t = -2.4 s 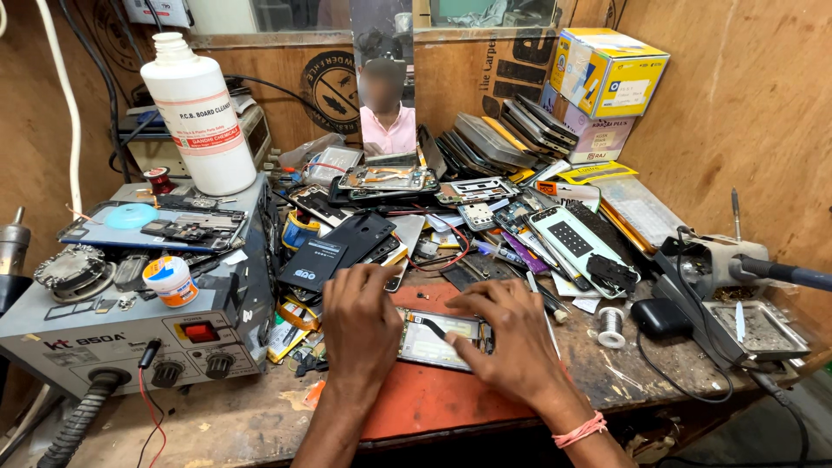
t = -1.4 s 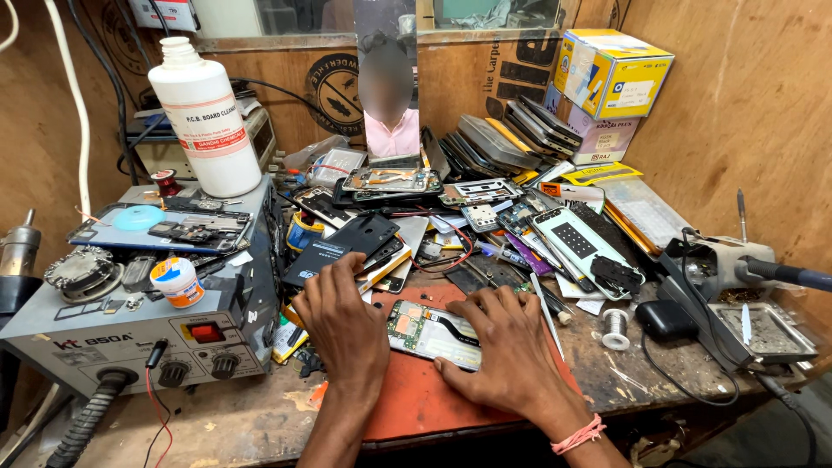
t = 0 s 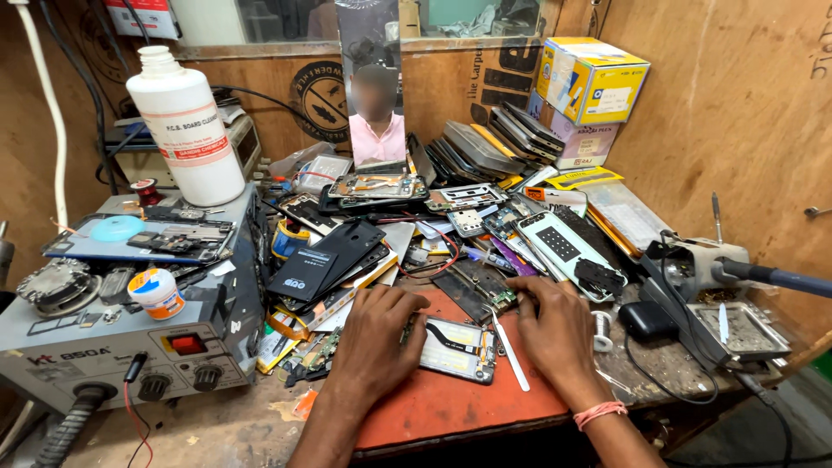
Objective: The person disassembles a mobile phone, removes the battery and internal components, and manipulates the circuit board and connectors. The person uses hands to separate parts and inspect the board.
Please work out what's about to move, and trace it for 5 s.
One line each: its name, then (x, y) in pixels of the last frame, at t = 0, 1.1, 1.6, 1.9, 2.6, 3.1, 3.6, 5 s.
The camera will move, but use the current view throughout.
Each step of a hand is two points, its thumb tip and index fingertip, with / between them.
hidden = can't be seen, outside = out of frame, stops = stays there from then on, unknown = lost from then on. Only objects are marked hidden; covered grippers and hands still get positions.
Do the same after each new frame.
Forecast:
small green circuit board: (501, 300) (497, 301) (492, 301) (490, 301) (493, 299) (497, 299) (491, 297) (421, 309)
left hand: (420, 321)/(422, 309) (471, 292)/(469, 279) (475, 281)/(472, 275) (485, 274)/(472, 265) (481, 296)/(485, 290) (481, 296)/(486, 290) (471, 285)/(479, 277) (418, 301)/(431, 293)
right hand: (521, 294)/(510, 283) (513, 302)/(505, 286) (496, 308)/(499, 293) (493, 311)/(501, 295) (501, 310)/(501, 292) (511, 300)/(506, 277) (514, 292)/(504, 287) (551, 278)/(529, 277)

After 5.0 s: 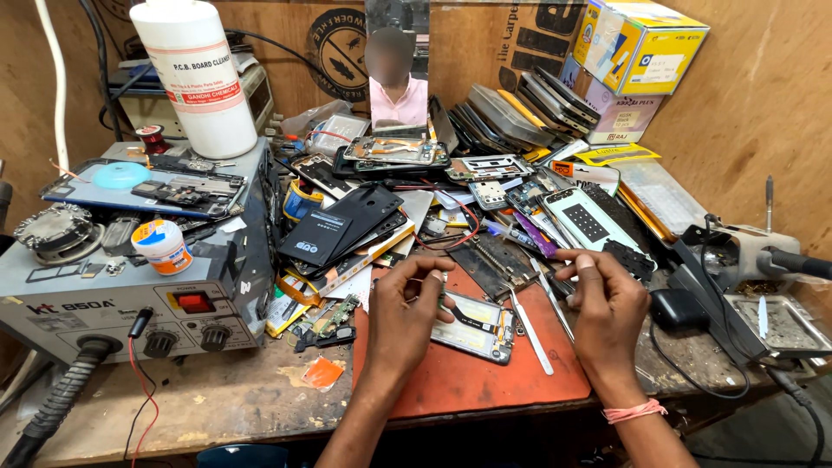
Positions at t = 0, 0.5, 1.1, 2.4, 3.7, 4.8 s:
small green circuit board: (439, 281) (440, 274) (448, 282) (451, 282) (458, 296) (456, 293)
metal tweezers: (530, 333) (515, 300) (510, 273) (478, 292) (500, 296) (487, 304)
left hand: (438, 272)/(451, 265) (442, 278)/(443, 255) (448, 287)/(446, 262) (452, 292)/(447, 263) (444, 288)/(453, 271) (446, 287)/(448, 266)
right hand: (585, 258)/(559, 256) (515, 307)/(527, 312) (514, 286)/(518, 260) (483, 303)/(476, 278) (497, 300)/(487, 282) (486, 308)/(479, 290)

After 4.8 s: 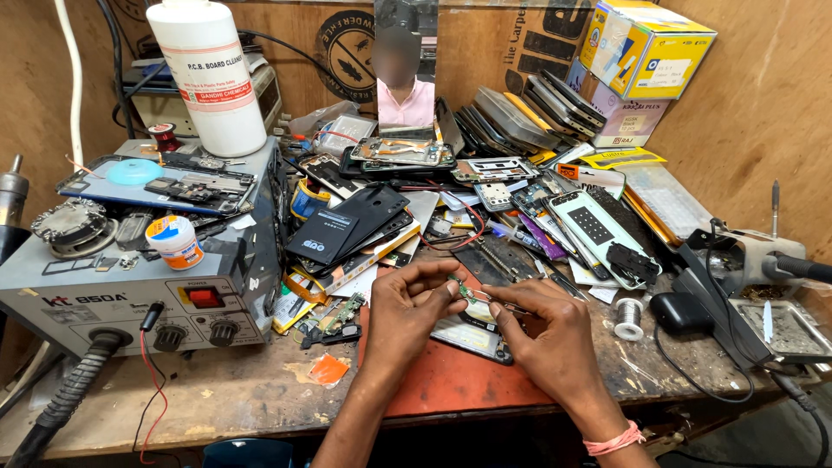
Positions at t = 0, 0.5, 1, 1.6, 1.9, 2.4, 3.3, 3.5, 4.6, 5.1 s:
small green circuit board: (463, 291) (463, 290) (463, 290) (457, 284) (456, 284) (449, 281) (470, 294) (470, 293) (479, 294) (490, 305)
metal tweezers: (494, 302) (494, 302) (490, 301) (489, 299) (509, 273) (582, 324) hidden hidden hidden hidden
left hand: (453, 285)/(456, 264) (452, 283)/(456, 263) (453, 284)/(453, 260) (451, 283)/(450, 260) (447, 280)/(448, 260) (447, 279)/(446, 260) (477, 301)/(471, 277) (471, 300)/(471, 274) (472, 301)/(475, 285) (481, 308)/(481, 294)
right hand: (493, 306)/(486, 288) (491, 309)/(487, 292) (492, 308)/(488, 289) (492, 307)/(486, 289) (523, 292)/(519, 272) (532, 359)/(521, 322) (519, 354)/(528, 339) (517, 348)/(526, 336) (512, 316)/(516, 303) (501, 307)/(494, 289)

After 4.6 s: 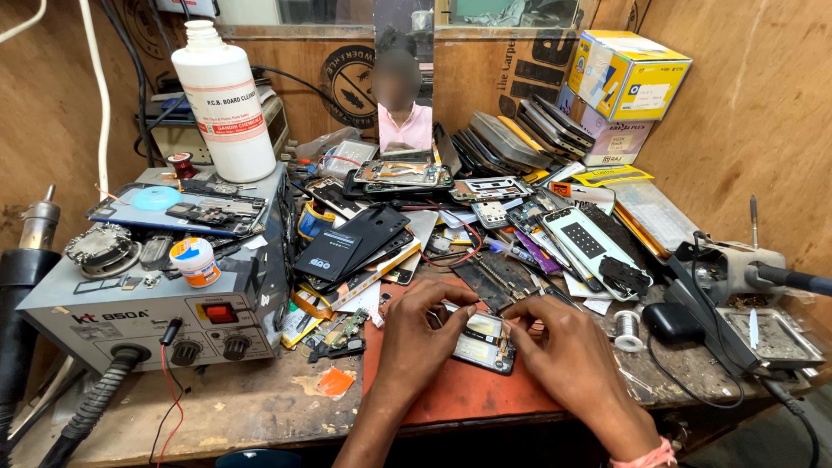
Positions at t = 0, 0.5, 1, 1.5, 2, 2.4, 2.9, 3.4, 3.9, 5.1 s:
opened phone chassis: (468, 341) (471, 343) (457, 330) (454, 332) stops
small green circuit board: (476, 306) (487, 316) (519, 289) (518, 293) (518, 293) (517, 295) (517, 300) (516, 309) stops
left hand: (469, 311)/(471, 296) (478, 318)/(478, 305) (495, 348)/(502, 333) (507, 352)/(506, 337) (508, 352)/(506, 342) (496, 327)/(494, 320) (483, 333)/(500, 325) (482, 333)/(500, 331) (487, 335)/(498, 328) (496, 359)/(494, 349)
right hand: (507, 326)/(511, 314) (498, 318)/(490, 301) (525, 293)/(521, 273) (531, 296)/(524, 279) (531, 294)/(525, 274) (529, 293)/(524, 274) (528, 299)/(523, 277) (528, 304)/(521, 289) stops

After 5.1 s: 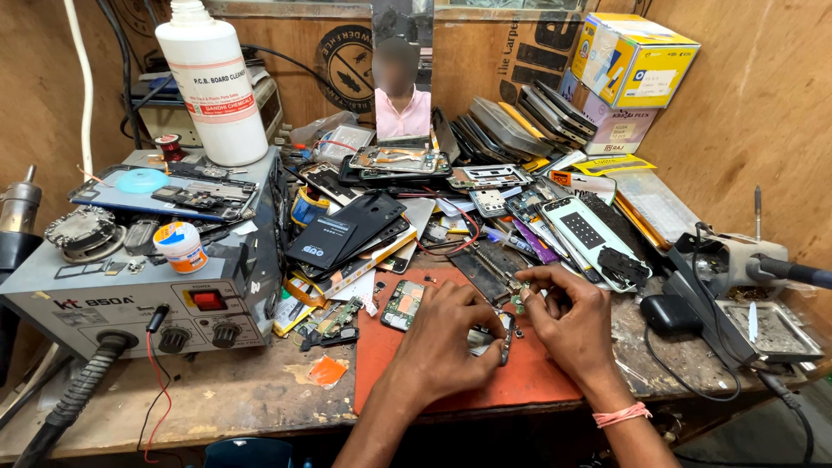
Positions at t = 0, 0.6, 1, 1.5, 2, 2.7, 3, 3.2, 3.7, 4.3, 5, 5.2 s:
left hand: (494, 350)/(491, 339) (498, 346)/(492, 338) (503, 335)/(496, 325) (495, 346)/(497, 337) (497, 339)/(498, 307) (495, 337)/(503, 320) (493, 339)/(509, 322) (496, 338)/(509, 325) (494, 338)/(508, 327) (500, 335)/(508, 323) (497, 327)/(501, 322) (496, 323)/(500, 315)

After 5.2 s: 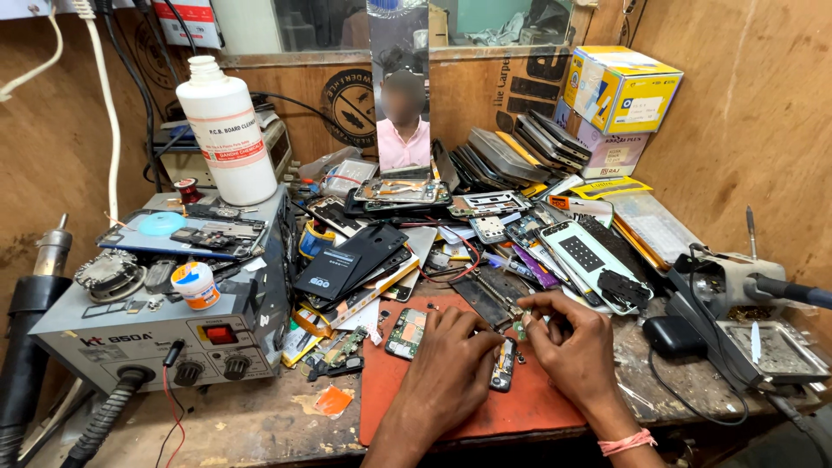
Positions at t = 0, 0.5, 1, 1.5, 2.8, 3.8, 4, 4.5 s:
small green circuit board: (520, 325) (517, 327) (518, 326) (519, 323) (515, 324) (516, 323) (506, 329) (502, 329)
left hand: (495, 351)/(499, 343) (496, 357)/(506, 343) (490, 353)/(498, 341) (481, 355)/(507, 341) (482, 334)/(481, 329) (480, 330)/(480, 324) (482, 332)/(482, 327) (480, 327)/(477, 321)
right hand: (530, 319)/(523, 303) (526, 320)/(520, 306) (527, 319)/(521, 304) (527, 319)/(521, 302) (521, 321)/(513, 304) (518, 323)/(513, 305) (514, 331)/(504, 310) (512, 328)/(501, 314)

